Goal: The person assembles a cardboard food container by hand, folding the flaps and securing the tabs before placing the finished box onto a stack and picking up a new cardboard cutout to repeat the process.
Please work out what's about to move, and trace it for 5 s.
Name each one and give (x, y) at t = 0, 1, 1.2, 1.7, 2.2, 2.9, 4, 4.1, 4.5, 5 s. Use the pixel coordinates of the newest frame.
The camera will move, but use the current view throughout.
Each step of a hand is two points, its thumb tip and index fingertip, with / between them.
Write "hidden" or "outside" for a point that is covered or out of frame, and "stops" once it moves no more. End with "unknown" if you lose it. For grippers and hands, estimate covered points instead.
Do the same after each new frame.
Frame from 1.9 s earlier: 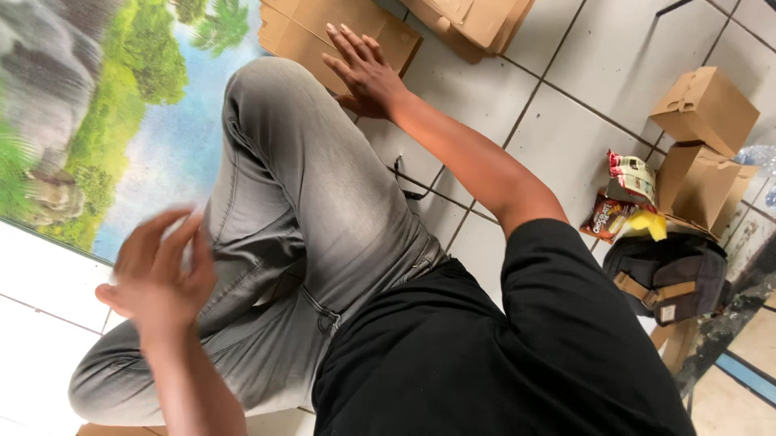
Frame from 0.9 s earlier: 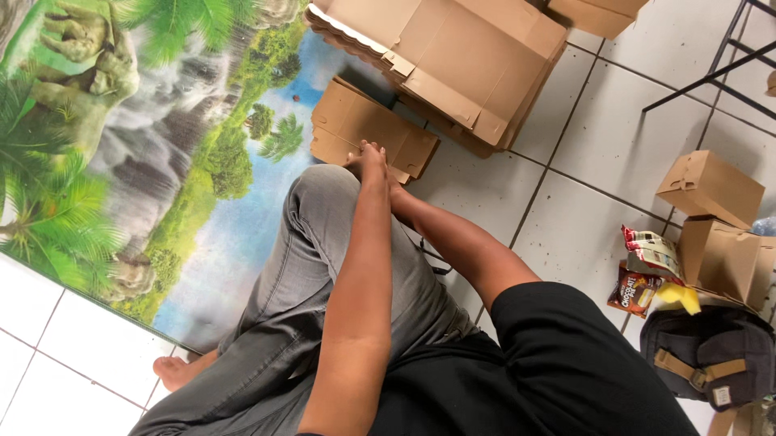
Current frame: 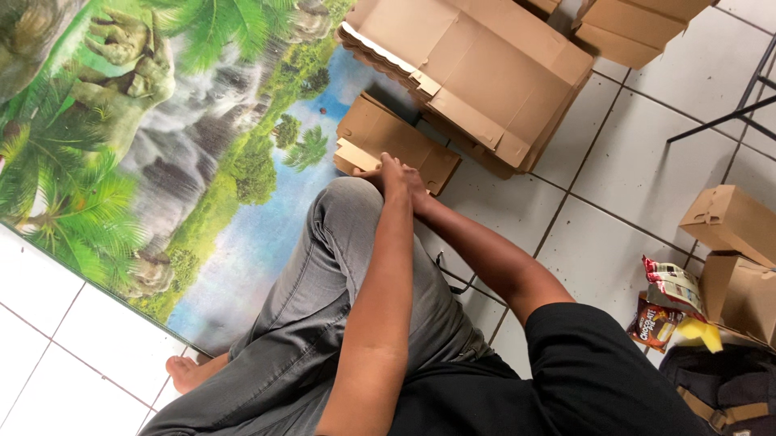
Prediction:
small brown cardboard box cutout: (392, 145) (256, 211) outside (82, 339) (79, 320) (67, 328) (77, 352) (76, 351) (72, 345) (40, 338)
left hand: (389, 160)/(359, 167) (371, 146)/(356, 145) (241, 200)/(219, 194) (205, 290)/(208, 288) (200, 285)/(169, 304) (121, 302)/(104, 298) (214, 309)/(213, 317) (205, 292)/(202, 295) (186, 293)/(160, 296) (208, 291)/(157, 290)
right hand: (389, 160)/(378, 154) (414, 108)/(401, 88) (281, 152)/(268, 112) (235, 300)/(216, 290) (257, 315)/(235, 286) (252, 289)/(226, 277) (219, 268)/(207, 256) (238, 275)/(227, 264) (214, 284)/(214, 259) (144, 309)/(161, 268)

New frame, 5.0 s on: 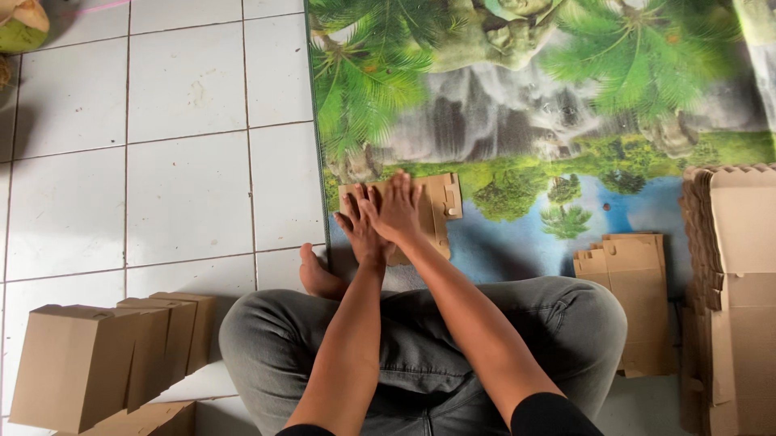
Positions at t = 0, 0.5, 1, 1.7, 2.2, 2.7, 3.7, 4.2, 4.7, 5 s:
small brown cardboard box cutout: (400, 214) (402, 221) (409, 219) (402, 217) (406, 224) (401, 228) (404, 228) stops
left hand: (389, 223)/(370, 188) (389, 216)/(369, 192) (401, 206)/(394, 184) (375, 206)/(365, 179) (385, 211)/(367, 190) (378, 214)/(360, 195) (376, 215)/(359, 196) (379, 218)/(364, 195) (366, 213)/(345, 196) (409, 226)/(403, 199)
right hand: (360, 199)/(389, 177) (409, 199)/(421, 183) (425, 204)/(439, 191) (376, 204)/(384, 188) (423, 243)/(436, 211) (425, 249)/(434, 218) (427, 242)/(430, 217) (368, 230)/(376, 206) (427, 219)/(434, 194) (425, 222)/(436, 195)

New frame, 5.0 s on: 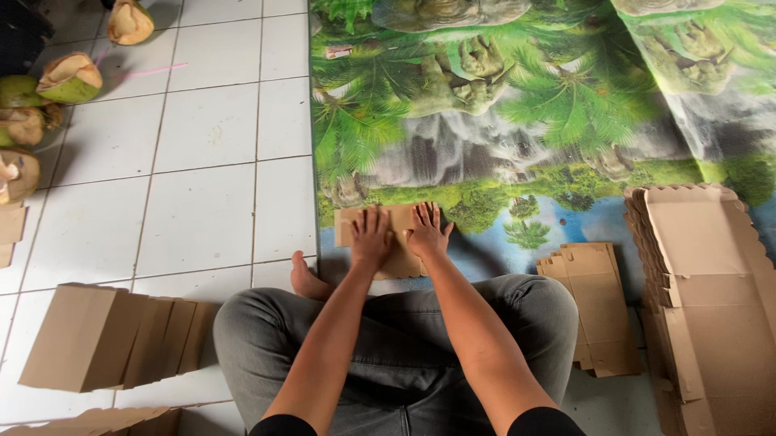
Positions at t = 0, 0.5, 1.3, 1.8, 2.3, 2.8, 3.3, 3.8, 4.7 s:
left hand: (391, 233)/(385, 209) (383, 269)/(378, 229) (381, 270)/(389, 225) (374, 221)/(360, 204) (378, 228)/(362, 204) (378, 223)/(356, 204) (392, 244)/(374, 209) (395, 269)/(386, 225) (378, 229)/(374, 210)
right hand: (405, 229)/(414, 208) (406, 230)/(415, 209) (403, 232)/(411, 205) (398, 226)/(412, 204) (359, 200)/(380, 191) (389, 225)/(398, 207) (408, 244)/(402, 216) (417, 237)/(405, 219) (421, 226)/(420, 214)

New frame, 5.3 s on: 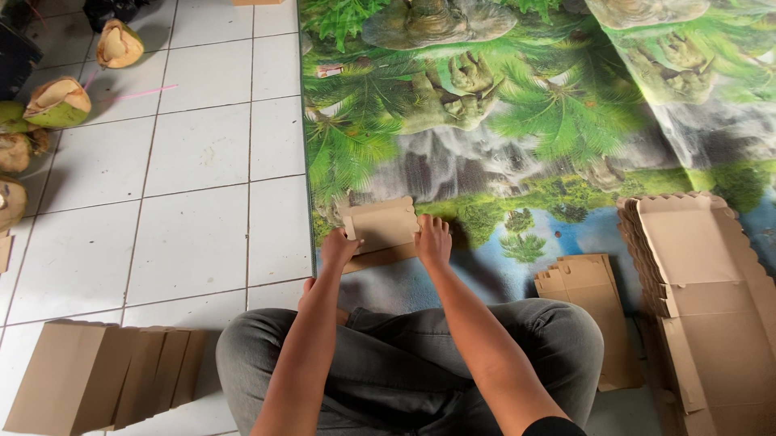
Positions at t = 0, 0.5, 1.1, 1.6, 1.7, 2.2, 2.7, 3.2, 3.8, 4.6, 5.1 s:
left hand: (365, 238)/(350, 244) (359, 237)/(345, 240) (364, 243)/(344, 227) (388, 267)/(369, 246) (384, 266)/(362, 247) (380, 264)/(372, 240) (378, 275)/(360, 244) (391, 281)/(380, 241) (375, 283)/(363, 242) (389, 272)/(387, 259) (363, 236)/(344, 229)
right hand: (415, 234)/(423, 222) (370, 260)/(365, 245) (413, 270)/(414, 239) (417, 260)/(414, 239) (417, 257)/(414, 239) (391, 264)/(381, 240) (402, 262)/(403, 243) (394, 265)/(387, 242) (398, 260)/(400, 244) (417, 252)/(428, 231) (389, 272)/(397, 239)

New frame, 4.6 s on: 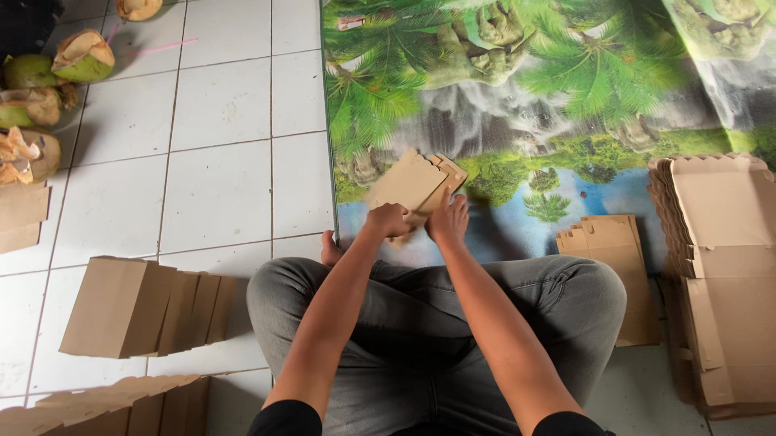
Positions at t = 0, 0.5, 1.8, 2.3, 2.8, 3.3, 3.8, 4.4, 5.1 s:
small brown cardboard box cutout: (413, 191) (405, 195) (375, 184) stops
left hand: (409, 228)/(406, 217) (384, 192)/(365, 186) (380, 190)/(354, 177) (405, 204)/(394, 182) (406, 200)/(396, 178) (403, 199)/(392, 179) (421, 218)/(423, 190) (434, 233)/(433, 202) (436, 216)/(427, 193)
right hand: (437, 210)/(448, 189) (408, 229)/(417, 197) (440, 206)/(447, 192) (419, 233)/(420, 210) (407, 169)/(418, 151) (415, 228)/(414, 201) (431, 229)/(426, 228) (436, 225)/(446, 218) (442, 193)/(453, 195)

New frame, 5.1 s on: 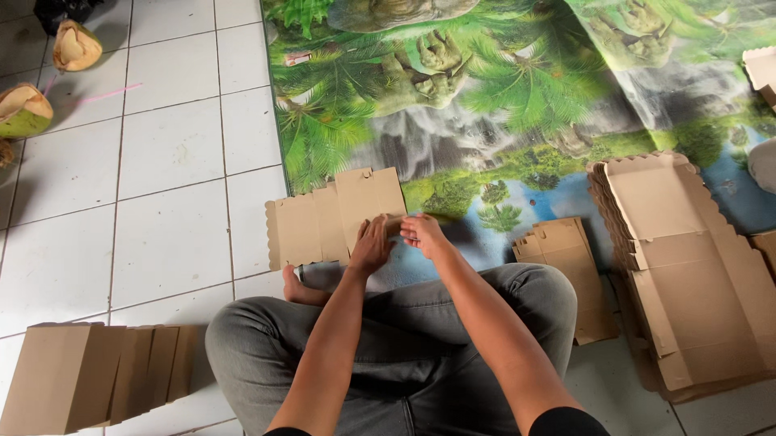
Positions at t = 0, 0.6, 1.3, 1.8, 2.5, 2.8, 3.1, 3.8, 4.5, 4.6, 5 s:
left hand: (398, 241)/(387, 219) (386, 234)/(391, 216) (385, 230)/(391, 220) (383, 232)/(392, 219) (401, 264)/(395, 219) (395, 254)/(392, 226) (392, 256)/(393, 228) (373, 235)/(377, 224) (363, 231)/(338, 226) (364, 230)/(340, 229) (365, 230)/(343, 230)
right hand: (402, 217)/(414, 217) (390, 256)/(387, 219) (408, 257)/(416, 219) (400, 259)/(397, 216) (412, 246)/(408, 214) (409, 246)/(406, 216) (408, 245)/(405, 216) (412, 247)/(409, 216) (412, 251)/(396, 225) (413, 252)/(397, 225) (390, 262)/(370, 235)

